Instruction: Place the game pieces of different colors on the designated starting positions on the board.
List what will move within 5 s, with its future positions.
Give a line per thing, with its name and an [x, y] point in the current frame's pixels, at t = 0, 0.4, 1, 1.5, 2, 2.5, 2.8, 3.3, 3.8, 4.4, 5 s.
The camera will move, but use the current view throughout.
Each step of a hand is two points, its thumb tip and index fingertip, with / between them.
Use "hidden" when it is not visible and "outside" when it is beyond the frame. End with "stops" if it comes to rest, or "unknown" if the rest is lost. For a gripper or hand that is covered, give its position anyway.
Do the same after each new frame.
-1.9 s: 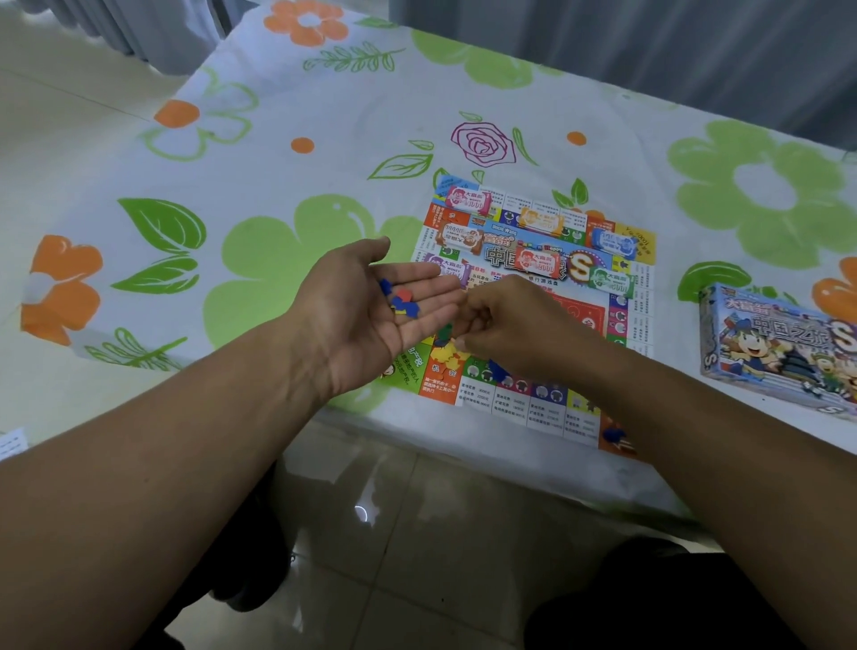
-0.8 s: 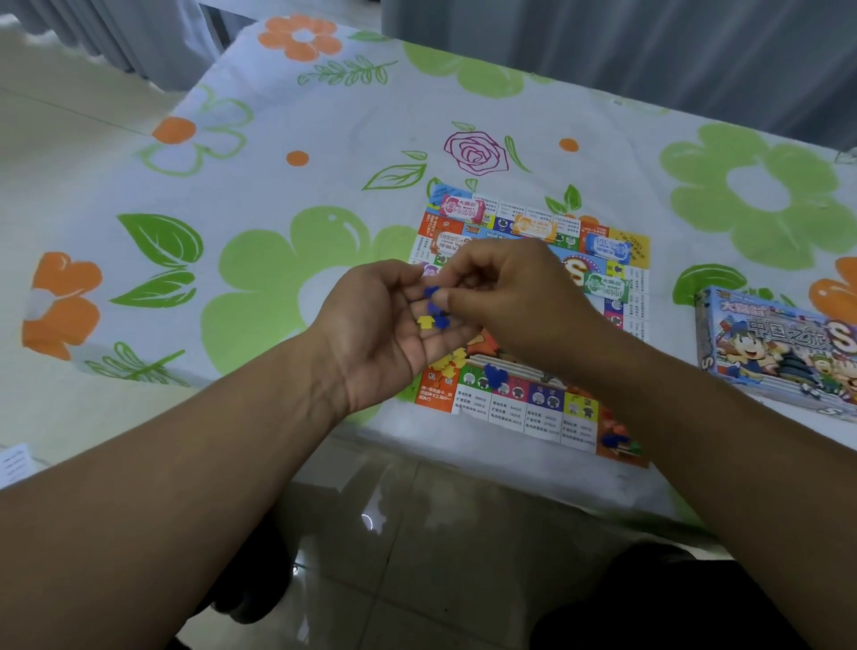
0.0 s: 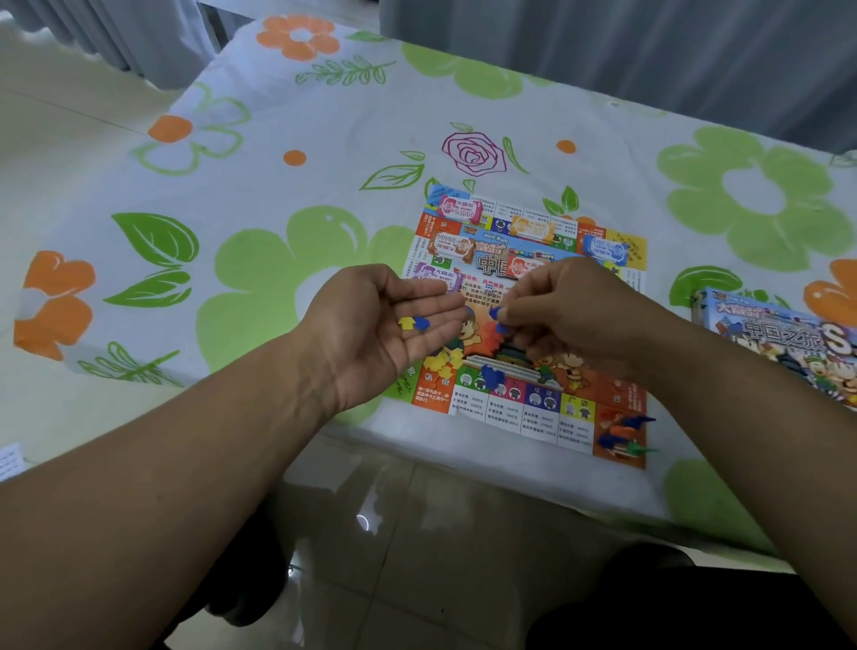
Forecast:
small yellow game piece: [407, 323] [405, 323] [410, 324] [417, 327] [402, 324] [388, 318] [398, 322] [413, 327] hidden hidden hidden
small blue game piece: [422, 323] [420, 323] [425, 324] [432, 328] [484, 291] [501, 355] hidden hidden hidden hidden hidden
small blue game piece: [497, 315] [496, 365] hidden hidden hidden hidden hidden hidden hidden hidden hidden
pile of green game pieces: hidden [450, 343] [450, 343] [450, 343] [450, 343] [450, 343] [450, 343] [450, 343] [450, 343] [448, 335] [449, 323]
left hand: [409, 302]/[453, 295] [405, 304]/[451, 295] [410, 300]/[457, 295] [418, 301]/[471, 302] [398, 302]/[446, 297] [382, 297]/[428, 286] [394, 296]/[437, 291] [406, 238]/[453, 295] [405, 293]/[420, 292] [419, 333]/[440, 312] [425, 322]/[446, 309]
right hand: [500, 319]/[502, 321] [501, 364]/[504, 369] [511, 320]/[501, 312] [451, 319]/[440, 306] [486, 282]/[484, 290] [503, 346]/[496, 351] [510, 355]/[499, 360] [419, 331]/[415, 325] [448, 355]/[448, 361] [467, 324]/[451, 311] [462, 320]/[451, 317]

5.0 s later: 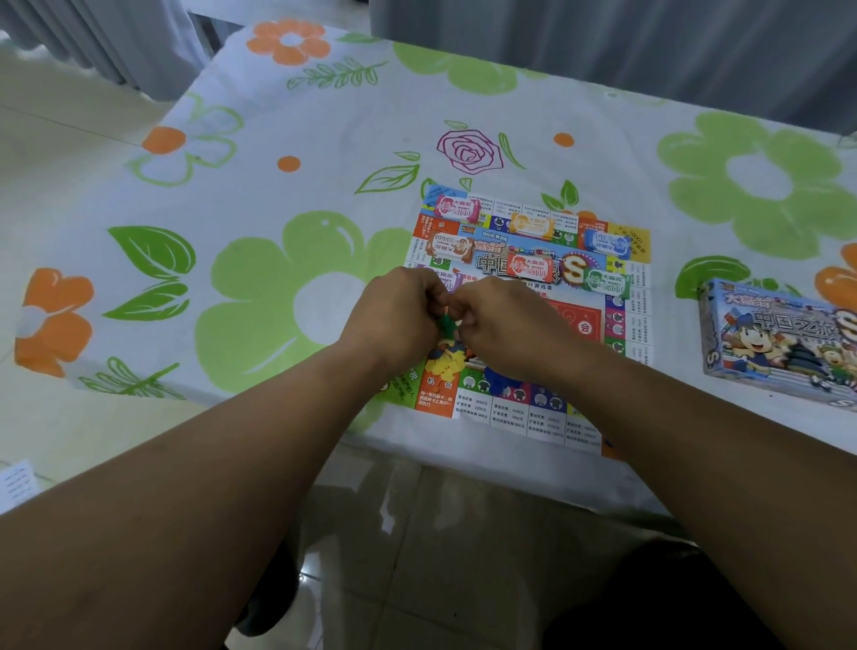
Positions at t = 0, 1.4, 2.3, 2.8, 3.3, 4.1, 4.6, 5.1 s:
left hand: [425, 325]/[445, 310] [492, 333]/[496, 295] [465, 325]/[486, 298] [499, 374]/[511, 347] [494, 365]/[507, 340] [428, 364]/[445, 342] [432, 349]/[445, 333] [419, 347]/[436, 327]
right hand: [462, 321]/[451, 318] [504, 333]/[502, 322] [541, 340]/[521, 328] [525, 370]/[508, 361] [516, 367]/[501, 359] [464, 360]/[463, 348] [464, 355]/[457, 350] [478, 345]/[463, 346]

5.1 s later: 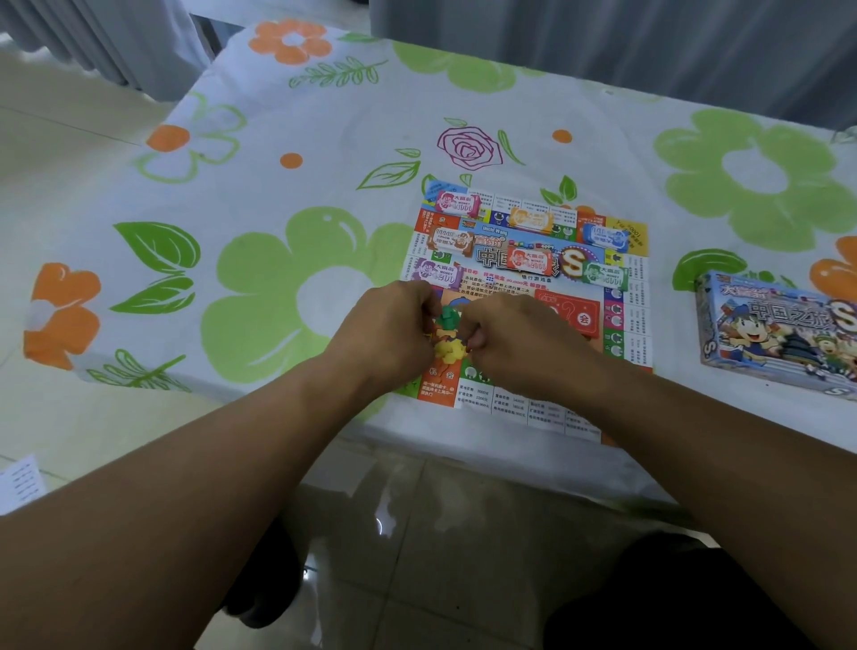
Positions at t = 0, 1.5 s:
left hand: [421, 338]/[437, 319] [426, 319]/[461, 334]
right hand: [479, 337]/[464, 338] [534, 340]/[506, 359]

